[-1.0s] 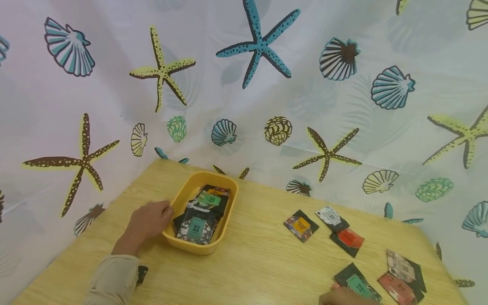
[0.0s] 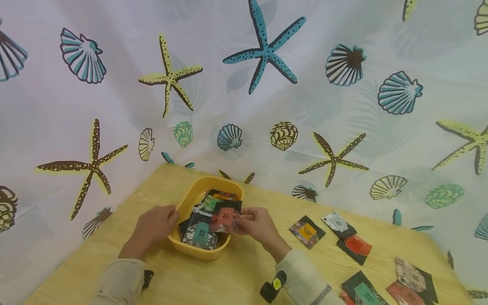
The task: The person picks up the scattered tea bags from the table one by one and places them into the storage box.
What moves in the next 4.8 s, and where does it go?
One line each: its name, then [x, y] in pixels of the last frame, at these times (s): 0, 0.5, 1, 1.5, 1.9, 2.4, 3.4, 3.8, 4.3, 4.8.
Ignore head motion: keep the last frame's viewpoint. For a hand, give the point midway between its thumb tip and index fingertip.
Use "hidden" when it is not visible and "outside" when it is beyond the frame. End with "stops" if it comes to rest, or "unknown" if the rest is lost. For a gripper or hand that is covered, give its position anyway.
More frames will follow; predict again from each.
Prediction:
orange-label black tea bag: [307, 231] [307, 231] [304, 230] [305, 230] [303, 234] [299, 232] [248, 199] [227, 202] [220, 200] [220, 200]
right hand: [240, 213] [254, 208] [302, 217] [306, 224] [305, 231] [304, 222] [261, 199] [240, 203] [254, 204] [315, 231]

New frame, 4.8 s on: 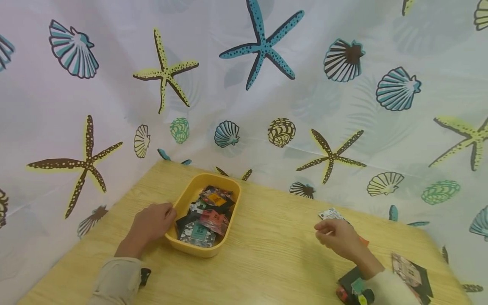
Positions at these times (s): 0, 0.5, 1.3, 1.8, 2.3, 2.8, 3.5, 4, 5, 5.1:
green-label black tea bag: [355, 284] [355, 284] [362, 288] [349, 268] [310, 238] [265, 219] [214, 214] [192, 211] stops
red and black tea bag: [342, 295] [342, 295] [342, 295] [342, 295] [342, 295] [342, 295] [342, 295] [342, 295] [355, 293] [355, 292]
right hand: [312, 228] [356, 266] [358, 284] [351, 259] [315, 232] [274, 214] [229, 209] [246, 214] [352, 285] [352, 286]

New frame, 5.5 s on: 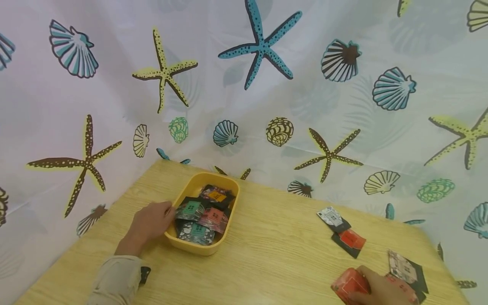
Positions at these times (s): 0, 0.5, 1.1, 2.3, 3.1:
red and black tea bag: [352, 287] [333, 275] [252, 212] [215, 195] [212, 194]
right hand: [345, 280] [332, 259] [262, 207] [225, 194] [295, 206]

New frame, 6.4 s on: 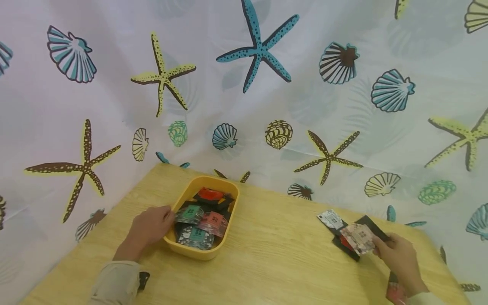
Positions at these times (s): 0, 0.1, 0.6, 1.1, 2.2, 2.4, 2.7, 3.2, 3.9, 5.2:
beige and black tea bag: [364, 235] [340, 226] [241, 205] [203, 228] stops
red and black tea bag: [345, 247] [345, 247] [345, 247] [345, 247] [345, 247] [353, 239] [354, 237] [301, 224] [226, 205] [215, 208]
right hand: [361, 232] [344, 226] [253, 203] [214, 206] [317, 207] [353, 233] [351, 239] unknown

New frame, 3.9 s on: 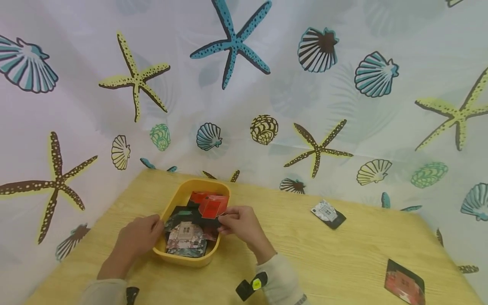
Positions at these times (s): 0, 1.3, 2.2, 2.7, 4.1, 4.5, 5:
white and black tea bag: [328, 213] [327, 212] [320, 202] [305, 198] [278, 197] [273, 197] [257, 201]
right hand: [222, 213] [335, 209] [329, 205] [315, 200] [292, 198] [287, 198] [272, 202]

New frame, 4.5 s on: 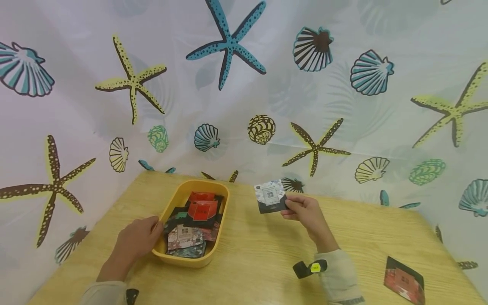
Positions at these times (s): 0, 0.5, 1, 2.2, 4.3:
white and black tea bag: [271, 197] [255, 201] [238, 205] [204, 229] [200, 231]
right hand: [285, 197] [270, 202] [255, 205] [225, 223] [390, 267]

